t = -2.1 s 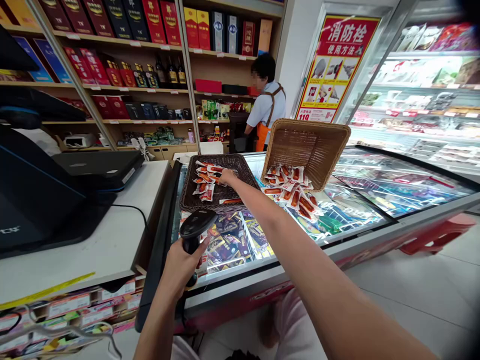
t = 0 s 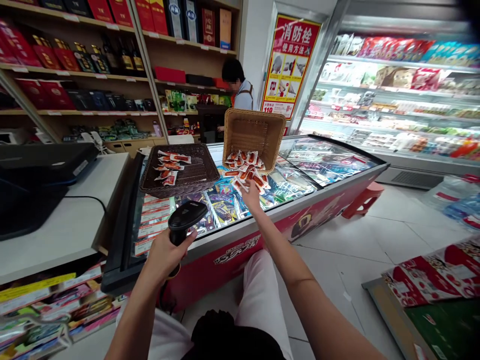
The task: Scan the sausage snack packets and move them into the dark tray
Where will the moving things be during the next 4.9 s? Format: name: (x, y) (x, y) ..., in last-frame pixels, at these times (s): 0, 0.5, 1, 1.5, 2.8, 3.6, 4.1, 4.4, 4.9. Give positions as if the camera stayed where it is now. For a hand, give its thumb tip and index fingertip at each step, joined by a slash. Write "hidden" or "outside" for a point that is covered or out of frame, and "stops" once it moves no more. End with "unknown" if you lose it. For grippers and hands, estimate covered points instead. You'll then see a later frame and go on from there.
black handheld barcode scanner: (186, 218) (158, 206) (142, 212) (154, 214) (177, 220) (172, 211) (154, 212) (152, 214) (160, 216)
sausage snack packet: hidden hidden (162, 166) (192, 173) (215, 200) (257, 179) hidden hidden hidden
sausage snack packet: hidden hidden hidden hidden hidden hidden hidden (169, 175) (191, 171)
left hand: (200, 234)/(186, 238) (175, 215)/(164, 225) (155, 219)/(147, 230) (170, 224)/(159, 235) (195, 236)/(182, 242) (186, 224)/(175, 231) (165, 221)/(156, 234) (162, 223)/(154, 234) (174, 229)/(165, 236)
right hand: (241, 186)/(243, 181) (227, 165)/(227, 159) (162, 170)/(162, 170) (191, 186)/(195, 179) (221, 218)/(226, 207) (260, 175)/(258, 176) (176, 178)/(183, 175) (167, 185)/(172, 178) (191, 183)/(192, 176)

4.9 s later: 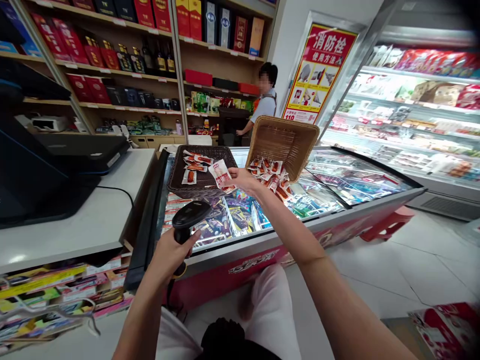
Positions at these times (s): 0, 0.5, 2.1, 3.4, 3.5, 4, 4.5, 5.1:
black handheld barcode scanner: (190, 217) (203, 226) (215, 220) (181, 217) (186, 217) (215, 226) (226, 237) (228, 238)
sausage snack packet: (221, 174) (249, 207) (276, 182) hidden hidden hidden hidden hidden
sausage snack packet: (190, 177) (190, 177) (190, 177) (206, 163) (218, 161) (253, 203) (259, 218) (258, 224)
left hand: (204, 233)/(192, 238) (221, 244)/(206, 247) (224, 239)/(209, 241) (191, 229)/(181, 236) (197, 231)/(186, 239) (226, 247)/(211, 251) (234, 256)/(222, 256) (237, 257)/(222, 261)
right hand: (220, 186)/(220, 178) (254, 203)/(245, 208) (282, 181)/(274, 176) (199, 159)/(205, 157) (213, 156)/(219, 155) (251, 201)/(258, 202) (256, 212)/(260, 212) (256, 219)/(259, 218)

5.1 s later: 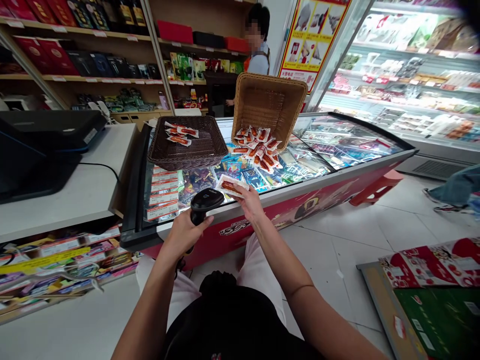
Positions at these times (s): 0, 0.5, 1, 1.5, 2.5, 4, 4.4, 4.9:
black handheld barcode scanner: (205, 202) (194, 191) (183, 180) (166, 173) (184, 155) (206, 161) (210, 161) (189, 160)
sausage snack packet: (232, 187) (267, 151) (265, 133) hidden hidden hidden hidden hidden
sausage snack packet: (179, 140) (179, 140) (179, 140) (171, 140) (211, 136) (236, 150) (239, 151) (271, 136)
right hand: (234, 184)/(239, 185) (265, 150)/(273, 152) (253, 133)/(255, 128) (173, 144)/(175, 139) (212, 132)/(216, 134) (241, 152)/(244, 153) (243, 154)/(246, 156) (271, 133)/(274, 134)

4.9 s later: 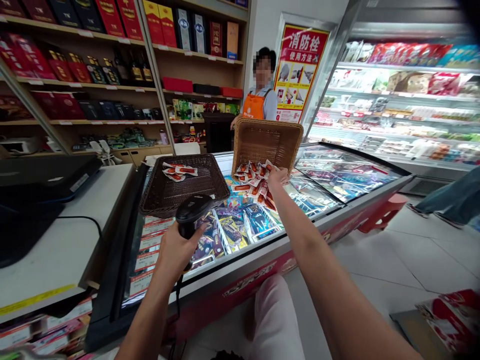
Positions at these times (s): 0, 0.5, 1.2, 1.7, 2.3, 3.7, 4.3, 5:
black handheld barcode scanner: (192, 212) (151, 225) (163, 225) (183, 226) (194, 225) (167, 211) (171, 195) (179, 190)
sausage snack packet: hidden (201, 202) (205, 184) (224, 195) (235, 200) (238, 173) hidden hidden
sausage snack packet: hidden hidden hidden hidden hidden (183, 173) (211, 167) (215, 170)
left hand: (205, 224)/(194, 230) (166, 234)/(154, 248) (179, 237)/(168, 247) (200, 240)/(186, 251) (211, 242)/(196, 250) (182, 219)/(172, 229) (185, 203)/(178, 208) (191, 197)/(184, 204)
right hand: (276, 169)/(278, 170) (185, 194)/(193, 186) (201, 184)/(212, 175) (225, 195)/(236, 193) (236, 201)/(246, 200) (184, 178)/(180, 171) (208, 163)/(215, 164) (216, 170)/(222, 173)

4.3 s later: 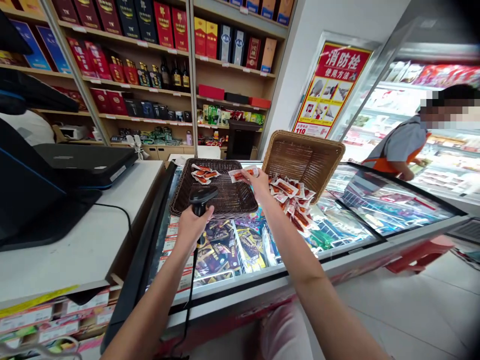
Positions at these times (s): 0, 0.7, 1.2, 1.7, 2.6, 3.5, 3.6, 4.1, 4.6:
black handheld barcode scanner: (203, 198) (212, 194) (213, 194) (215, 195) (208, 192) (192, 194) (193, 193) (198, 194) (203, 190)
sausage snack packet: (243, 175) (247, 179) (240, 182) (242, 182) (296, 188) hidden hidden hidden hidden
sausage snack packet: hidden hidden hidden hidden hidden (199, 169) (202, 167) (240, 172) (239, 180)
left hand: (215, 208)/(206, 212) (224, 204)/(213, 209) (221, 205)/(213, 211) (222, 207)/(214, 212) (221, 203)/(210, 209) (204, 197)/(201, 203) (204, 198)/(201, 203) (212, 198)/(205, 206) (219, 199)/(208, 205)
right hand: (241, 170)/(247, 172) (249, 178)/(253, 182) (241, 183)/(247, 186) (243, 182)/(248, 184) (291, 182)/(293, 178) (200, 173)/(201, 170) (207, 168)/(207, 166) (247, 179)/(245, 180) (249, 184)/(243, 189)

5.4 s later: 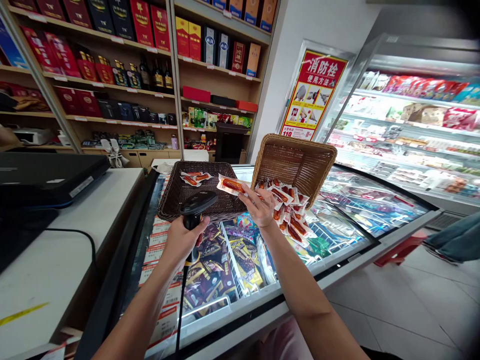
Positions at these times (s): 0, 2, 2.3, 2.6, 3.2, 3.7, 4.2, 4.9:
black handheld barcode scanner: (197, 206) (199, 209) (191, 204) (169, 200) (155, 202) (192, 205) (203, 209) (198, 206)
sausage snack packet: (232, 186) (235, 186) (272, 167) hidden hidden hidden hidden hidden
sausage snack packet: (191, 181) (191, 181) (191, 181) (191, 181) (186, 183) (231, 196) (236, 191) (272, 186)
left hand: (213, 219)/(200, 226) (208, 226)/(193, 229) (206, 219)/(193, 226) (186, 210)/(177, 215) (169, 208)/(165, 213) (203, 217)/(194, 223) (212, 224)/(200, 230) (211, 220)/(199, 223)
right hand: (242, 197)/(239, 197) (243, 197)/(240, 198) (276, 183)/(268, 182) (262, 174)/(256, 172) (189, 184)/(188, 184) (237, 203)/(230, 199) (240, 202)/(233, 195) (272, 190)/(268, 185)

